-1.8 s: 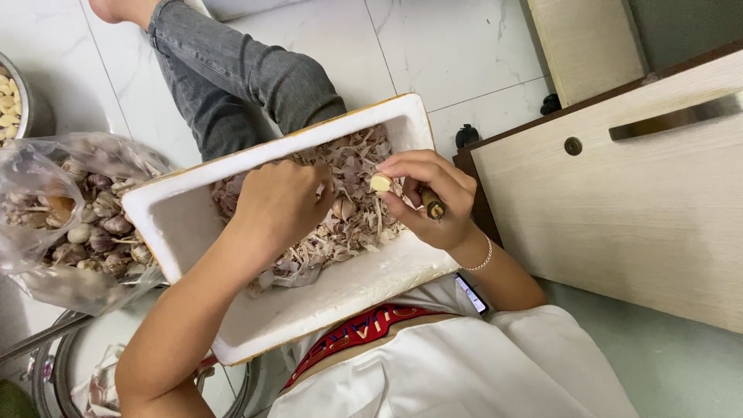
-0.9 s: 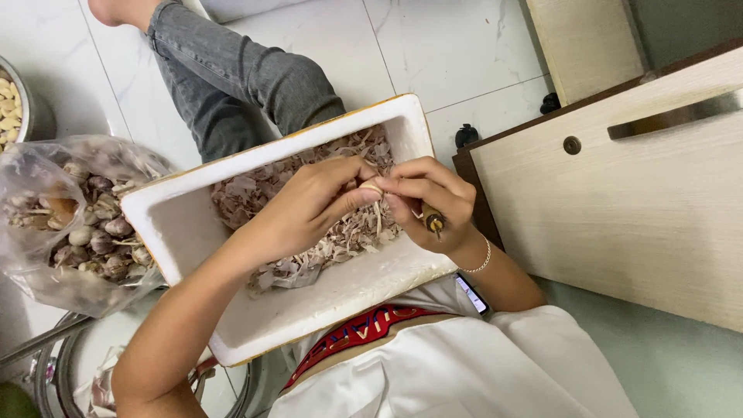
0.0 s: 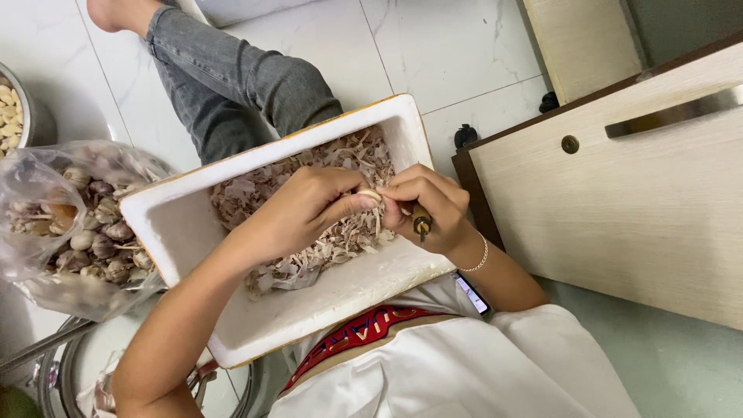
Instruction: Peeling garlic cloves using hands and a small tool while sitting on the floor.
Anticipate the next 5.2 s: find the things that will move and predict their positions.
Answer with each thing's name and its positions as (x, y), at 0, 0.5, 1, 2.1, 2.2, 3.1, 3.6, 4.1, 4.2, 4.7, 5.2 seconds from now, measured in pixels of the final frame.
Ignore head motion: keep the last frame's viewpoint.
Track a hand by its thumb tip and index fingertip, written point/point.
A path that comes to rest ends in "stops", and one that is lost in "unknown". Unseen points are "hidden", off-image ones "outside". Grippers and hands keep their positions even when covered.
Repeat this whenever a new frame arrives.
pale garlic clove: (369, 195) (367, 211) (351, 219) (353, 177) (353, 176) (351, 181) (300, 118) (276, 161) (274, 172) (288, 190) (239, 193)
small wooden-handled knife: (420, 219) (424, 228) (430, 229) (384, 187) (385, 187) (382, 186) (425, 186) (501, 241) (502, 261) (512, 321) (509, 275)
left hand: (379, 194)/(364, 212) (381, 219)/(362, 222) (369, 222)/(353, 228) (346, 170)/(344, 201) (345, 171)/(343, 202) (343, 168)/(343, 209) (283, 118)/(310, 155) (285, 150)/(270, 186) (287, 161)/(263, 196) (297, 192)/(241, 219) (261, 269)/(234, 316)
right hand: (384, 192)/(382, 194) (383, 201)/(382, 202) (393, 199)/(387, 195) (384, 197)/(376, 167) (389, 198)/(376, 170) (391, 193)/(369, 174) (381, 183)/(376, 198) (438, 251)/(444, 241) (474, 283)/(479, 277) (558, 402)/(595, 386) (466, 303)/(472, 304)

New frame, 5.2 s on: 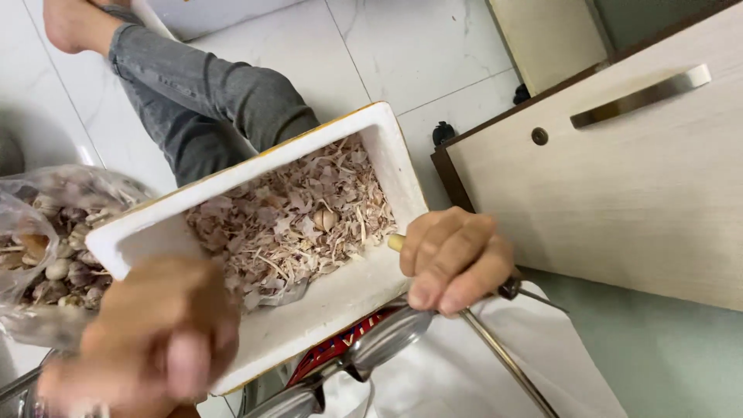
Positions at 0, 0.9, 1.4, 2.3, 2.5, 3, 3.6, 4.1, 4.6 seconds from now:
pale garlic clove: (206, 214) (96, 230) hidden hidden hidden hidden hidden hidden hidden
small wooden-handled knife: (482, 276) (481, 216) (484, 227) (494, 260) (493, 255) (477, 189) (506, 207) (491, 218) (476, 266)
eyeglasses: (342, 367) (324, 217) (327, 222) (345, 261) (344, 259) (355, 203) (409, 265) (360, 225) (345, 244)
left hand: (230, 292)/(206, 343) (196, 256)/(204, 248) (207, 254)/(220, 243) (245, 354)/(242, 306) (244, 352)/(247, 301) (258, 154)/(242, 197) (296, 246)/(286, 276) (265, 222)/(265, 211) (254, 302)/(252, 257)
right hand: (443, 307)/(448, 308) (427, 203)/(429, 187) (433, 211)/(443, 203) (449, 249)/(458, 249) (439, 245)/(450, 245) (447, 195)/(430, 186) (490, 211)/(476, 218) (451, 199)/(446, 190) (439, 239)/(444, 238)

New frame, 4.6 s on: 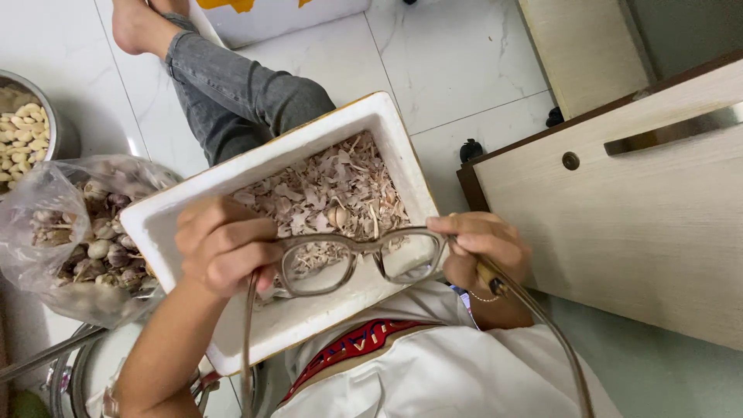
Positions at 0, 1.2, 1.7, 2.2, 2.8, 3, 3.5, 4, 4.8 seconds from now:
small wooden-handled knife: (492, 280) (503, 289) (544, 325) (489, 284) (456, 215) (500, 289) (570, 328) (574, 323) (428, 216)
eyeglasses: (365, 247) (398, 391) hidden hidden hidden hidden hidden hidden hidden
unpeeled garlic piece: hidden hidden hidden hidden (321, 178) (308, 179) (309, 184) (307, 188) (291, 179)
left hand: (275, 295)/(276, 253) (288, 364)/(265, 382) outside (203, 397)/(235, 369) (351, 172)/(373, 150) (345, 167)/(367, 163) (346, 172)/(371, 170) (345, 175)/(373, 160) (343, 178)/(353, 161)
right hand: (456, 251)/(462, 250) (554, 408)/(549, 397) (547, 295)/(565, 327) (597, 311)/(545, 332) (407, 196)/(408, 181) (496, 271)/(521, 308) (578, 388)/(558, 371) (589, 391)/(634, 376) unknown

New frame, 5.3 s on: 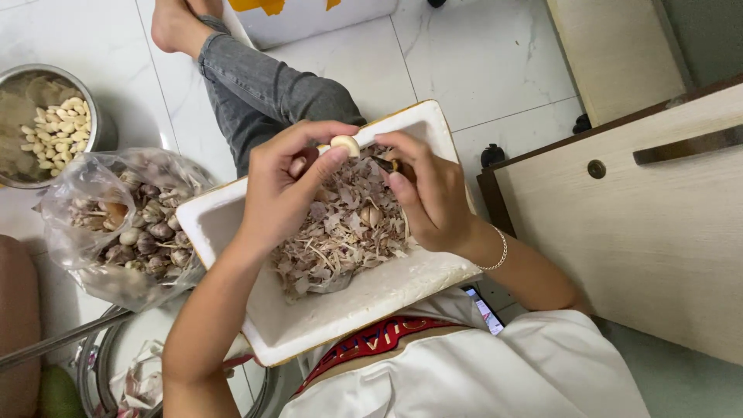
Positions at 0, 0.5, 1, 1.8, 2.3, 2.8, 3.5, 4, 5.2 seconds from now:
pale garlic clove: (345, 145) (348, 146) (348, 147) (343, 139) (343, 145) (346, 147) (344, 145) (354, 157) (365, 171)
small wooden-handled knife: (392, 166) (390, 167) (382, 162) (381, 159) (388, 162) (386, 167) (369, 250) (358, 235) (404, 187)
left hand: (351, 154)/(352, 132) (351, 155)/(352, 133) (353, 154)/(350, 134) (346, 146)/(349, 122) (345, 150)/(358, 125) (342, 150)/(357, 118) (345, 154)/(352, 128) (353, 162)/(354, 143) (372, 180)/(379, 151)
right hand: (401, 180)/(387, 138) (392, 174)/(368, 146) (390, 170)/(365, 145) (390, 162)/(365, 143) (395, 166)/(371, 147) (388, 169)/(365, 144) (365, 250)/(364, 243) (367, 239)/(357, 228) (373, 186)/(379, 167)

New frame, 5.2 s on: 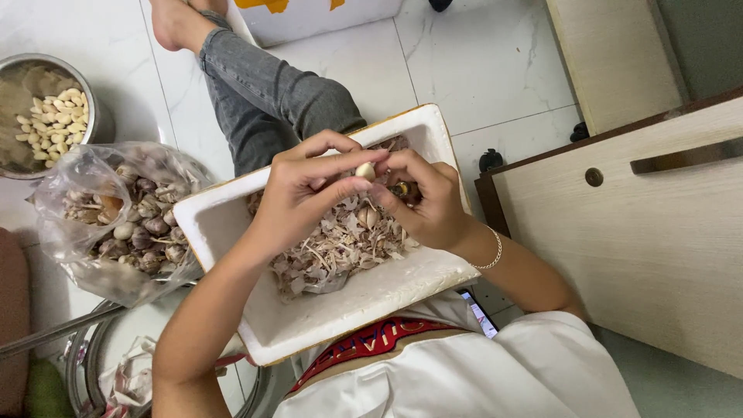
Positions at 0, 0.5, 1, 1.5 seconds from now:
pale garlic clove: (365, 172) (350, 172) (346, 161) (344, 162)
small wooden-handled knife: (403, 189) (382, 194) (374, 182) (374, 189)
left hand: (371, 181)/(379, 153) (347, 163)/(367, 166) (343, 153)/(363, 155) (340, 156)/(358, 141)
right hand: (372, 187)/(378, 169) (385, 201)/(372, 180) (380, 181)/(356, 164) (378, 192)/(358, 172)

